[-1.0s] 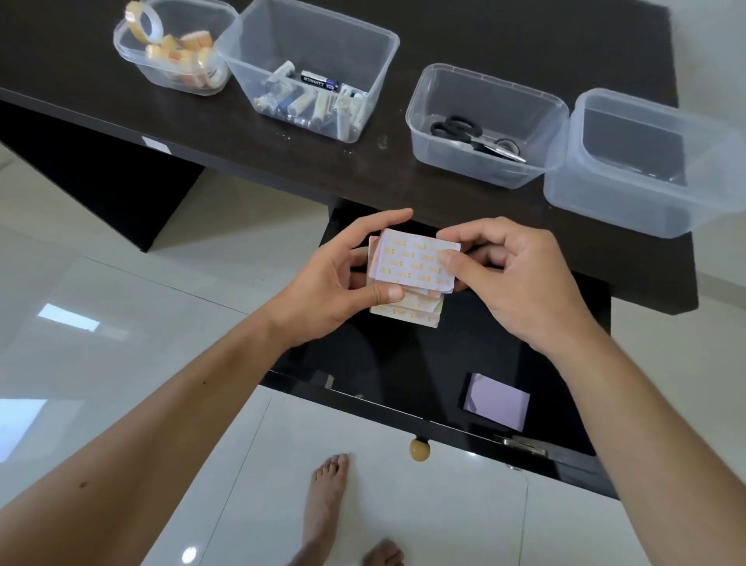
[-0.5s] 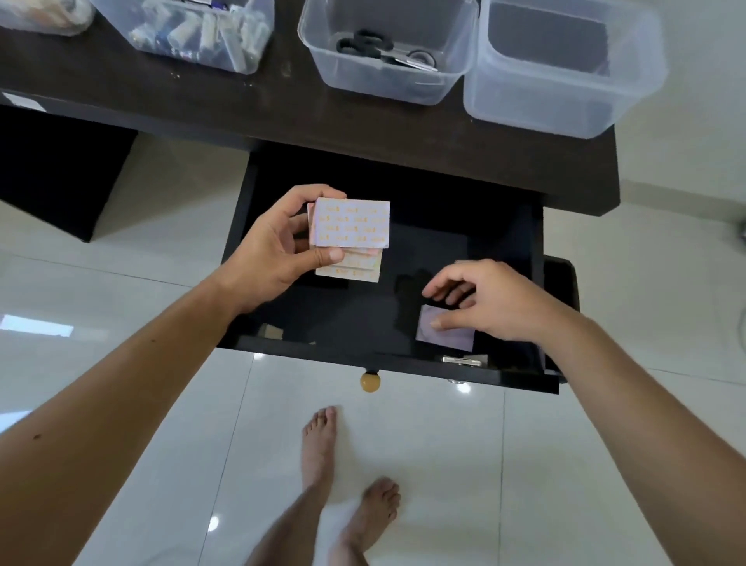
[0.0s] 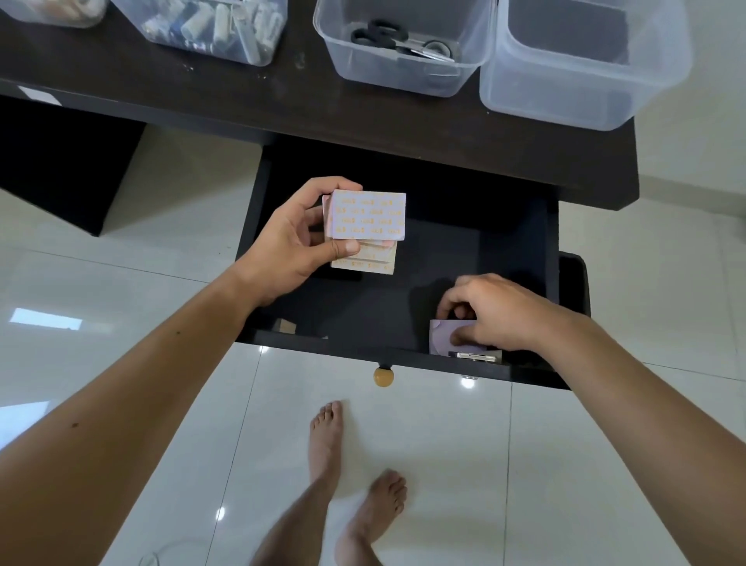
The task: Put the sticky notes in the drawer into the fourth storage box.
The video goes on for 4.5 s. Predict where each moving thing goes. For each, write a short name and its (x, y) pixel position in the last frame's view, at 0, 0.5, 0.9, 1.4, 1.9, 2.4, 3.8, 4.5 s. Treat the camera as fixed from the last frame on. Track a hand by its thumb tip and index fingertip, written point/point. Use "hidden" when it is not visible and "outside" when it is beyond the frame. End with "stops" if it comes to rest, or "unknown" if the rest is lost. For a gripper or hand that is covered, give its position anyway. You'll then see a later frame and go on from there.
stack of patterned sticky note pads: (364, 229) (351, 234) (355, 259) (390, 208) outside outside (544, 63) (562, 33)
plain purple sticky note pad: (455, 338) (402, 248) (365, 225) (397, 157) outside outside (548, 17) outside
left hand: (355, 248)/(354, 197) (343, 253)/(346, 199) (350, 260)/(350, 204) (379, 202)/(375, 123) outside outside (526, 16)/(511, 16) outside
right hand: (452, 338)/(440, 323) (418, 243)/(396, 223) (380, 214)/(357, 188) (423, 150)/(434, 107) outside outside (556, 17)/(553, 26) (573, 1)/(574, 9)

